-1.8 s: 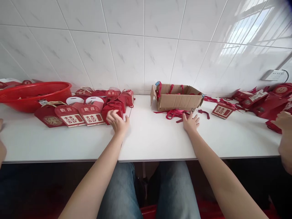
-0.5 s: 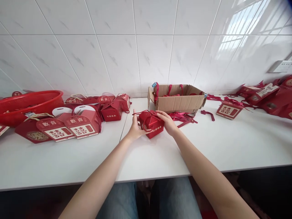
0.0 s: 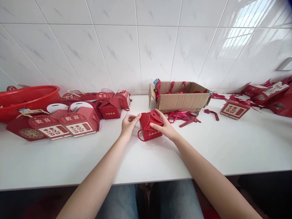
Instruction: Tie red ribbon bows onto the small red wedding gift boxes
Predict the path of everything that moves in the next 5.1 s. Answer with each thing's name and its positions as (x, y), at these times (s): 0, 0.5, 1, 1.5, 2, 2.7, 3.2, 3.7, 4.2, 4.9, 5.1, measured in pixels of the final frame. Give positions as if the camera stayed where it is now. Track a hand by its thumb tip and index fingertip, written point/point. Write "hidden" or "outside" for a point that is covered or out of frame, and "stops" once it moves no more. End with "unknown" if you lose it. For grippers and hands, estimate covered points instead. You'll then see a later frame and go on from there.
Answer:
small red gift box with cord handle: (151, 126) (150, 121) (147, 120) (147, 121) (146, 121) (145, 122) (145, 122) (146, 122) (148, 123) stops
red satin ribbon: hidden hidden (175, 116) (166, 116) (173, 121) (166, 120) (168, 121) (169, 121) (167, 124) stops
left hand: (140, 114)/(136, 118) (143, 117)/(140, 109) (134, 113)/(132, 113) (134, 114)/(133, 112) (143, 119)/(136, 109) (149, 124)/(133, 109) (151, 126)/(134, 109) (151, 126)/(133, 110) (152, 127)/(141, 110) (151, 125)/(145, 116) (151, 125)/(146, 116)
right hand: (151, 123)/(155, 108) (157, 116)/(157, 107) (166, 121)/(166, 118) (171, 112)/(170, 123) (162, 123)/(162, 121) (162, 114)/(164, 121) (166, 114)/(171, 120) (165, 115)/(170, 121) (160, 115)/(166, 122) stops

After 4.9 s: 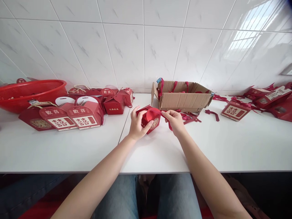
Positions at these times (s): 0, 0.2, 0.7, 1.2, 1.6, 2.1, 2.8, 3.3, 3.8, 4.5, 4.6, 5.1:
small red gift box with cord handle: (150, 119) (150, 119) (151, 120) (154, 121) (157, 124) (157, 124) (160, 129) (161, 131) stops
red satin ribbon: (168, 120) (168, 121) (168, 123) (167, 116) (169, 117) (168, 121) (168, 125) (169, 127) stops
left hand: (152, 122)/(147, 113) (152, 122)/(148, 113) (153, 122)/(150, 113) (155, 124)/(154, 115) (156, 127)/(156, 117) (157, 127)/(156, 116) (163, 138)/(158, 113) (164, 139)/(161, 116) stops
right hand: (162, 112)/(167, 119) (162, 112)/(167, 119) (161, 113)/(165, 116) (160, 115)/(164, 111) (162, 115)/(161, 111) (171, 113)/(170, 110) (164, 113)/(170, 113) (163, 115)/(166, 112) (161, 117)/(158, 114) (160, 116)/(160, 117) (160, 116)/(160, 117) (161, 114)/(162, 117)

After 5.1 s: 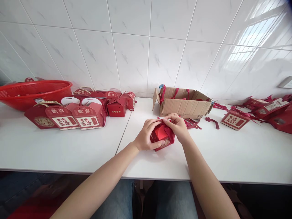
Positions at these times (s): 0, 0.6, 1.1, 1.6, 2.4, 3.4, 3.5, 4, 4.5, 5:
small red gift box with cord handle: (162, 136) (161, 133) (157, 129) (157, 128) (165, 129) (158, 144) (158, 144) (154, 152) (146, 158) (146, 162)
red satin ribbon: (170, 133) (169, 125) (158, 128) (154, 135) (151, 117) (151, 113) (150, 114) (149, 123) (141, 122) (143, 122)
left hand: (164, 143)/(164, 122) (162, 138)/(158, 119) (161, 132)/(153, 116) (161, 133)/(151, 119) (143, 134)/(141, 132) (138, 83)/(140, 86) (138, 83)/(140, 86) (142, 70)/(141, 79) (140, 77)/(142, 77) (141, 69)/(137, 70)
right hand: (163, 119)/(164, 122) (175, 116)/(175, 119) (184, 166)/(183, 164) (193, 179)/(189, 181) (165, 127)/(170, 131) (181, 82)/(180, 87) (181, 81)/(180, 86) (183, 83)/(181, 87) (176, 84)/(174, 85) (172, 80)/(171, 85)

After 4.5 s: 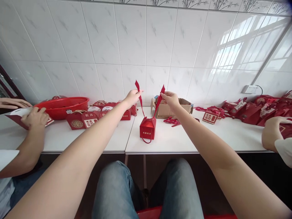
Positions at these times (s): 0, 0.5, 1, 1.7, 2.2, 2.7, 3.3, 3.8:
left hand: (143, 92)/(144, 92) (143, 88)/(141, 89) (141, 88)/(138, 89) (139, 89)/(134, 92) (140, 87)/(135, 90) (142, 89)/(138, 82) (146, 88)/(144, 88) (148, 87)/(146, 87)
right hand: (160, 94)/(160, 95) (158, 92)/(158, 94) (158, 91)/(158, 94) (159, 92)/(160, 95) (159, 92)/(159, 94) (159, 91)/(160, 93) (159, 88)/(159, 90) (157, 87)/(157, 89)

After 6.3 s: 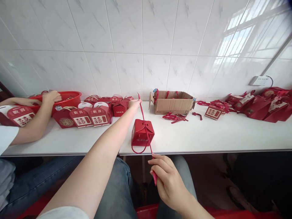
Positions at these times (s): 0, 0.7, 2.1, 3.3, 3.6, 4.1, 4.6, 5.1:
small red gift box with cord handle: (142, 133) (151, 127) stops
red satin ribbon: (145, 125) (149, 124) (150, 115) (150, 117) (152, 117) (152, 114) (156, 111) (155, 112)
left hand: (141, 99)/(141, 102) (145, 103)/(144, 103) (148, 115)/(149, 117) (145, 116)/(140, 120) (145, 116)/(141, 120) (144, 114)/(142, 114) (154, 108)/(154, 109) (154, 107)/(154, 109)
right hand: (155, 176)/(145, 179) (171, 146)/(161, 148) (152, 117)/(152, 119) (154, 115)/(157, 119) (157, 112)/(163, 121) (158, 110)/(157, 115) (159, 109)/(158, 112) (155, 111)/(152, 112)

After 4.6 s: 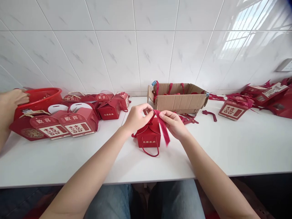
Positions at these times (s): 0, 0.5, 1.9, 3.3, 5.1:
red satin ribbon: (156, 117) (154, 118) (151, 122) (147, 122) (150, 125)
left hand: (153, 112)/(153, 113) (153, 110)/(152, 113) (138, 119)/(137, 121) (146, 124)/(146, 122) (148, 125)/(149, 125)
right hand: (160, 115)/(159, 118) (154, 118)/(149, 119) (152, 121)/(152, 123) (146, 123)/(149, 120) unknown

